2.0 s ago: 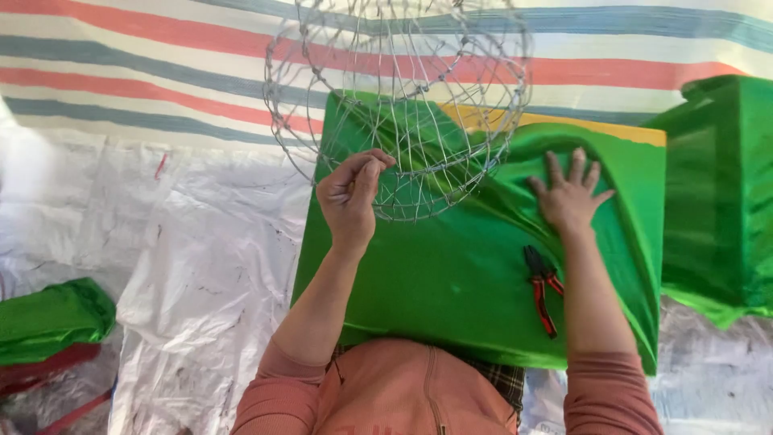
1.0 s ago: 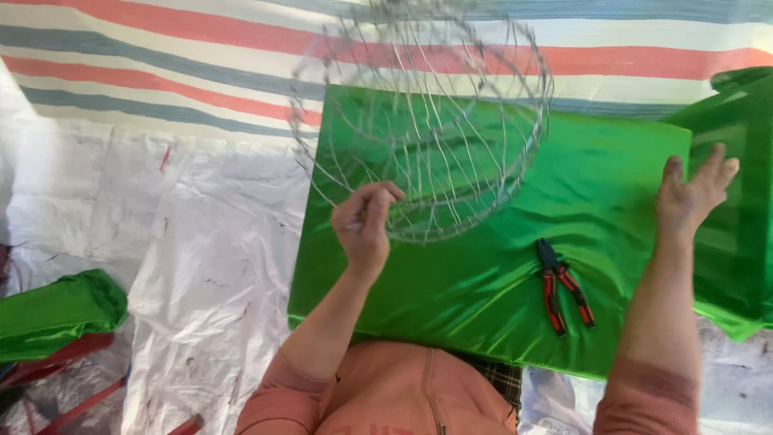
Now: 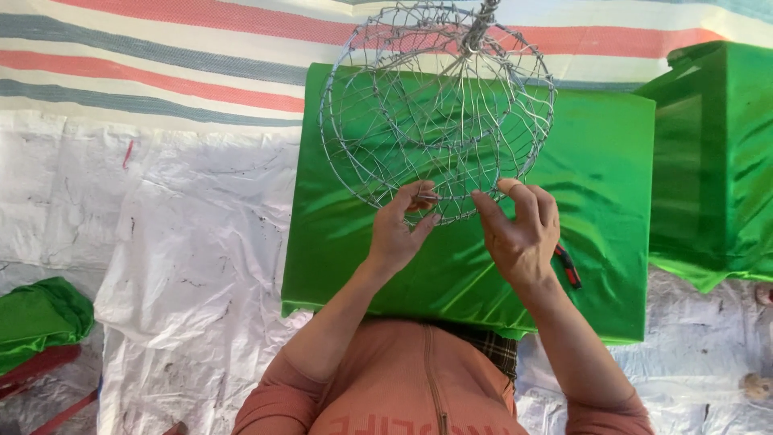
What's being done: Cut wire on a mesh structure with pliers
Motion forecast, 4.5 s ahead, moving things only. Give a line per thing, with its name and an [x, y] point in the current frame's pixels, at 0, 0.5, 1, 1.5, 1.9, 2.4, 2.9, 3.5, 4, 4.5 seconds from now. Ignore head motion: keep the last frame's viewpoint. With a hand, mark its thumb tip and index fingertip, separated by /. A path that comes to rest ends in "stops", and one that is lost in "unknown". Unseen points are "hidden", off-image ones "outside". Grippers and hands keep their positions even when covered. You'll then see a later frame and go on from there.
round wire mesh frame: [437, 112] [442, 115] [445, 116] [445, 117] [445, 115] [444, 116] [444, 109] [450, 97] [454, 99] [475, 74]
left hand: [437, 215]/[431, 186] [440, 221]/[439, 188] [443, 225]/[449, 190] [444, 234]/[453, 183] [440, 251]/[442, 173] [390, 229]/[397, 215] [401, 234]/[418, 197] [390, 221]/[394, 209] [404, 202]/[418, 194] [444, 184]/[449, 178]
right hand: [484, 198]/[481, 201] [472, 201]/[469, 191] [461, 207]/[469, 208] [458, 205]/[469, 208] [460, 197]/[469, 199] [462, 195]/[471, 202] [472, 181]/[475, 188] [484, 161]/[489, 169] [489, 161]/[493, 169] [572, 157]/[582, 138]

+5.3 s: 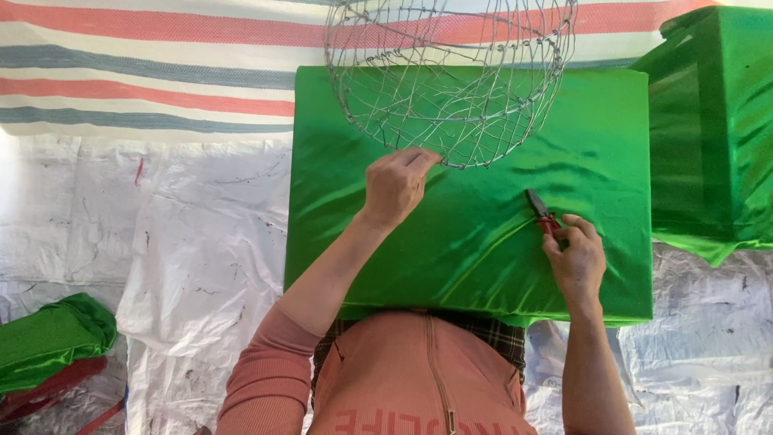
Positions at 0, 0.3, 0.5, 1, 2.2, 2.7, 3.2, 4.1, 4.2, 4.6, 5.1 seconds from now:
round wire mesh frame: [449, 54] [450, 64] [449, 73] [443, 82] [450, 93] [454, 91] [453, 86] [463, 86] [464, 87] [462, 89] [458, 94]
red and black pliers: [547, 222] [538, 256] [473, 271] [443, 249] [477, 237] [476, 249] [479, 231] [481, 225] [483, 226] [491, 227] [506, 225]
left hand: [425, 160]/[439, 157] [427, 177]/[444, 171] [431, 185]/[445, 179] [427, 189]/[440, 182] [421, 207]/[432, 202] [420, 203]/[434, 198] [434, 208]/[438, 193] [443, 202]/[436, 201] [446, 202]/[437, 202] [445, 203]/[436, 205] [443, 209]/[433, 208]
right hand: [548, 238]/[557, 234] [548, 262]/[533, 248] [474, 306]/[473, 279] [445, 280]/[444, 252] [488, 265]/[486, 263] [483, 292]/[466, 273] [484, 264]/[481, 244] [487, 243]/[491, 243] [490, 242]/[496, 244] [496, 235]/[508, 242] [505, 233]/[522, 233]

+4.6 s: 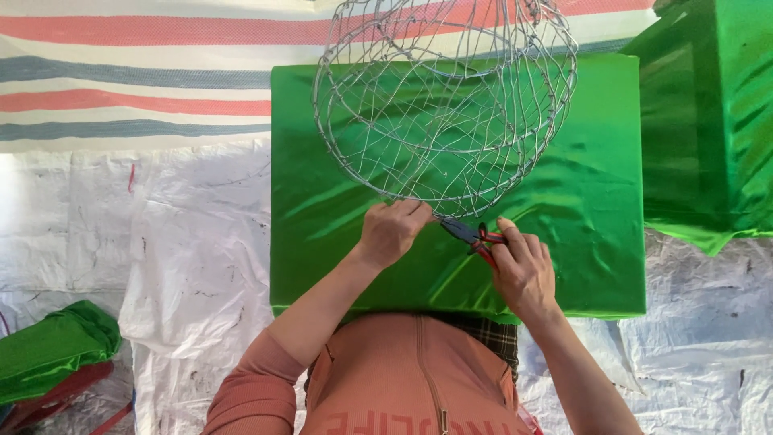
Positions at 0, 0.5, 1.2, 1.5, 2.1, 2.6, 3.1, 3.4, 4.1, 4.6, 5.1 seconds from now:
round wire mesh frame: [444, 95] [441, 101] [434, 97] [434, 92] [436, 92] [434, 92] stops
red and black pliers: [477, 242] [494, 239] [564, 222] [570, 231] stops
right hand: [485, 247]/[497, 253] [494, 244]/[512, 244] [539, 245]/[559, 227] [458, 228]/[462, 223] [453, 212]/[465, 206] [464, 218]/[481, 205] [488, 317]/[480, 310] [486, 288]/[482, 271] [457, 208]/[472, 192] [464, 206]/[469, 190] [466, 205]/[473, 192]

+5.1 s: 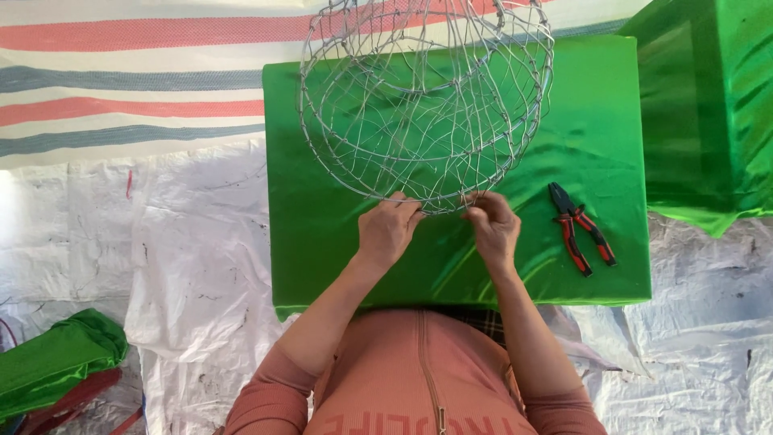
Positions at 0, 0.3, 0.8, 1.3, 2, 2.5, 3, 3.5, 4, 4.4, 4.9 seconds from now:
right hand: [468, 205]/[476, 190] [472, 196]/[498, 169] [477, 193]/[508, 175] [473, 194]/[488, 188] [461, 225]/[472, 214] [462, 207]/[485, 197] [472, 204]/[467, 191] [479, 205]/[463, 196] [481, 202]/[459, 199] [477, 204]/[458, 201] [461, 207]/[471, 200]

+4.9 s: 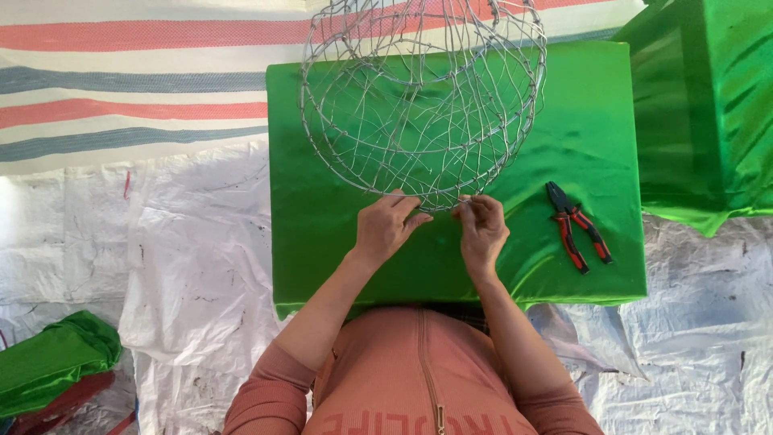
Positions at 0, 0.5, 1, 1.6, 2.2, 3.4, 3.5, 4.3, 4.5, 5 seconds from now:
right hand: [462, 204]/[472, 197] [461, 199]/[469, 200] [462, 213]/[481, 197] [458, 201]/[463, 198] [473, 223]/[484, 207] [456, 196]/[449, 187] [455, 196]/[449, 188] [459, 194]/[449, 200] stops

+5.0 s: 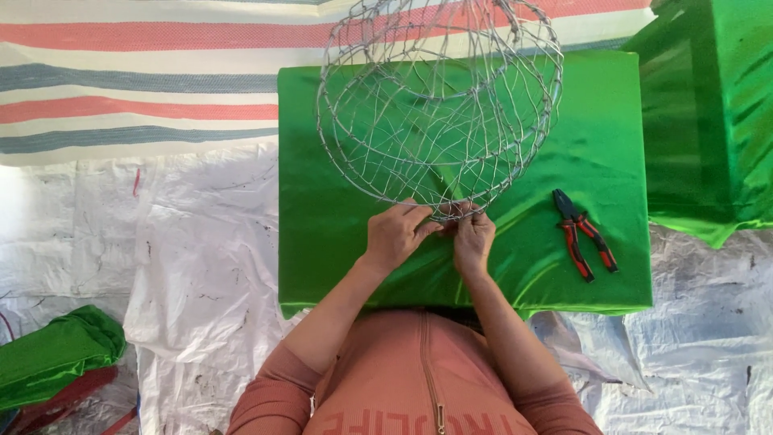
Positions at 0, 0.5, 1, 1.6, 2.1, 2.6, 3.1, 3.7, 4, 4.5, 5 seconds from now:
round wire mesh frame: [440, 103] [444, 106] [442, 108] [440, 109] [435, 110] [431, 109] [429, 108] [430, 112] [431, 111] [427, 114] [423, 114]
left hand: [439, 224]/[430, 213] [441, 230]/[429, 222] [440, 231]/[428, 221] [436, 231]/[426, 221] [427, 228]/[428, 220] [430, 218]/[449, 203] [415, 212]/[437, 197] [412, 208]/[441, 190] [419, 212]/[438, 200] [411, 218]/[437, 184] [432, 195]/[434, 185]
right hand: [468, 204]/[455, 206] [503, 212]/[501, 210] [465, 215]/[469, 209] [469, 223]/[469, 202] [463, 221]/[463, 201] [450, 213]/[454, 201] [449, 209]/[453, 213] [447, 217]/[448, 208] [446, 219]/[451, 211] [444, 224]/[451, 212] [437, 220]/[445, 213]

